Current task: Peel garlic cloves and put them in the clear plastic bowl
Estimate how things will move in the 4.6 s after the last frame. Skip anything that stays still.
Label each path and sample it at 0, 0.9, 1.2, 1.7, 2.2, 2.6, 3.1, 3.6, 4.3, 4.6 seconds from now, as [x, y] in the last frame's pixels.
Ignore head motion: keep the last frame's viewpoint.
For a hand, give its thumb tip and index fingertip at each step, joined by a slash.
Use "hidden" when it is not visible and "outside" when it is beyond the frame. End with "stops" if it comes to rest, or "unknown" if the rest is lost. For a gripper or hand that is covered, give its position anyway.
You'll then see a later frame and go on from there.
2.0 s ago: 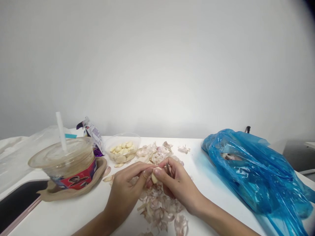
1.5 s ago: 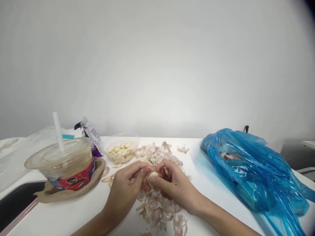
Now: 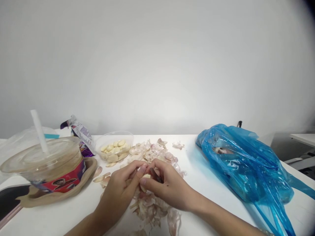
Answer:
left hand: [147, 169]/[151, 170] [147, 167]/[150, 166] [144, 167]/[148, 163] [144, 166]/[144, 161] [145, 165]/[146, 162] [145, 168]/[146, 166] stops
right hand: [143, 182]/[149, 180] [142, 180]/[154, 175] [143, 179]/[153, 175] [143, 180]/[152, 178] [144, 179]/[154, 179] [142, 181]/[151, 181] [142, 183]/[152, 182] [142, 182]/[149, 182] [142, 183]/[148, 183] [142, 185]/[149, 187]

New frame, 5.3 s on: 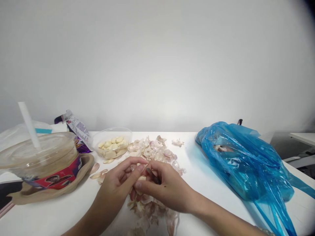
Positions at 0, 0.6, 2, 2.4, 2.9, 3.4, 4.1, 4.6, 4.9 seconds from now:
plump pale garlic clove: [142, 178] [141, 179] [141, 177] [145, 171] [145, 171] [144, 172] [140, 171] [137, 170] [138, 169]
thin metal tweezers: [154, 175] [154, 176] [156, 175] [158, 167] [160, 166] hidden hidden hidden [153, 178]
left hand: [145, 168]/[146, 165] [144, 166]/[146, 165] [137, 159]/[138, 153] [146, 167]/[147, 162] [137, 162]/[146, 156] [148, 179]/[152, 159] [142, 173]/[147, 162] [136, 168]/[142, 167] [139, 169]/[142, 167]
right hand: [138, 186]/[138, 188] [139, 186]/[136, 186] [138, 183]/[141, 181] [143, 172]/[145, 173] [143, 170]/[146, 172] [144, 168]/[149, 174] [143, 167]/[144, 179] [138, 177]/[138, 186] [136, 182]/[135, 190]

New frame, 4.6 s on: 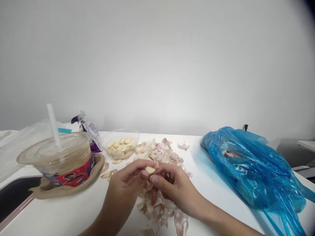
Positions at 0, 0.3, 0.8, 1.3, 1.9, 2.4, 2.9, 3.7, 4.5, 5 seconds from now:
plump pale garlic clove: [150, 170] [151, 170] [151, 167] [150, 168] [147, 161] [149, 164] [155, 166] [151, 167] stops
thin metal tweezers: hidden [165, 180] [169, 175] [168, 171] [169, 169] hidden hidden hidden [173, 182] [177, 185]
left hand: [149, 169]/[153, 168] [152, 170]/[154, 168] [152, 168]/[155, 164] [154, 168]/[155, 165] [150, 162]/[150, 176] [152, 165]/[156, 157] [157, 168]/[161, 173] [157, 171]/[158, 168] unknown
right hand: [152, 177]/[151, 186] [150, 182]/[148, 190] [153, 173]/[150, 187] [157, 167]/[149, 188] [159, 163]/[154, 181] [163, 159]/[159, 175] [165, 156]/[160, 170] [162, 163]/[159, 177] [186, 154]/[158, 176] [174, 189]/[160, 177]

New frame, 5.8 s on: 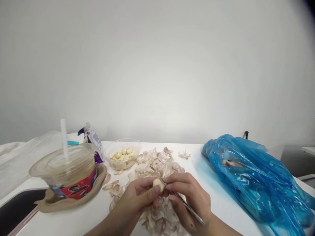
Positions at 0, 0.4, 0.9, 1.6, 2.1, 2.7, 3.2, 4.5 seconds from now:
plump pale garlic clove: [158, 185] [159, 184] [164, 198] [168, 182] [169, 178] [169, 180] [153, 173] [158, 177]
thin metal tweezers: [183, 202] [188, 205] [188, 201] [189, 196] [185, 196] [191, 195] [182, 190] [187, 182]
left hand: [163, 188]/[166, 192] [162, 184]/[165, 178] [163, 203]/[161, 195] [173, 190]/[171, 178] [168, 178]/[170, 172] [174, 187]/[175, 175] [159, 174]/[158, 169] [157, 174]/[158, 167]
right hand: [172, 200]/[167, 190] [175, 201]/[167, 190] [169, 187]/[159, 189] [172, 180]/[175, 200] [168, 183]/[163, 192] [180, 177]/[173, 200] [170, 178]/[165, 176] [184, 178]/[170, 182]

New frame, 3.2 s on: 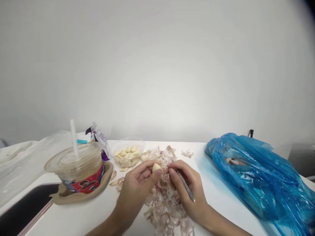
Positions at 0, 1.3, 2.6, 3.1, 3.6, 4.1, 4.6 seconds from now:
thin metal tweezers: [185, 186] [189, 178] [189, 199] [184, 192] [182, 194] [187, 194] [181, 189]
left hand: [162, 170]/[162, 165] [161, 171]/[162, 164] [135, 148]/[138, 143] [118, 186]/[126, 188] [134, 170]/[136, 177] [161, 184]/[159, 179] [163, 185]/[157, 182]
right hand: [173, 174]/[168, 172] [187, 174]/[173, 177] [175, 191]/[166, 190] [173, 188]/[166, 188] [171, 188]/[164, 190] [171, 183]/[166, 181] [168, 181]/[161, 177]

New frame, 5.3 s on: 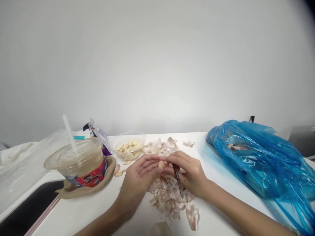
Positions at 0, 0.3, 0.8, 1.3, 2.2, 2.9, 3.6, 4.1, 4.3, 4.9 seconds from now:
small pinkish garlic clove: [162, 165] [158, 161] [163, 163] [163, 163] [164, 164] [176, 155] [178, 148] [177, 151] [173, 153] [159, 161]
thin metal tweezers: [178, 180] [177, 170] [183, 170] [182, 169] [183, 167] [193, 168] [193, 168] [197, 165] [195, 166] [182, 168]
large papery piece of garlic skin: [161, 229] [161, 229] [161, 229] [161, 229] [161, 229] [162, 233] [163, 207] hidden hidden hidden
left hand: [162, 167]/[160, 159] [159, 165]/[154, 153] [161, 171]/[163, 161] [159, 170]/[162, 171] [161, 171]/[162, 173] outside outside/[171, 213] [161, 196]/[165, 169] [172, 162]/[174, 145] [157, 166]/[161, 159]
right hand: [167, 170]/[162, 161] [164, 168]/[164, 159] [165, 164]/[165, 172] [164, 166]/[159, 170] [166, 164]/[162, 165] [184, 160]/[177, 155] [182, 159]/[178, 153] [184, 152]/[176, 148] [179, 152]/[171, 155] [167, 162]/[166, 157]

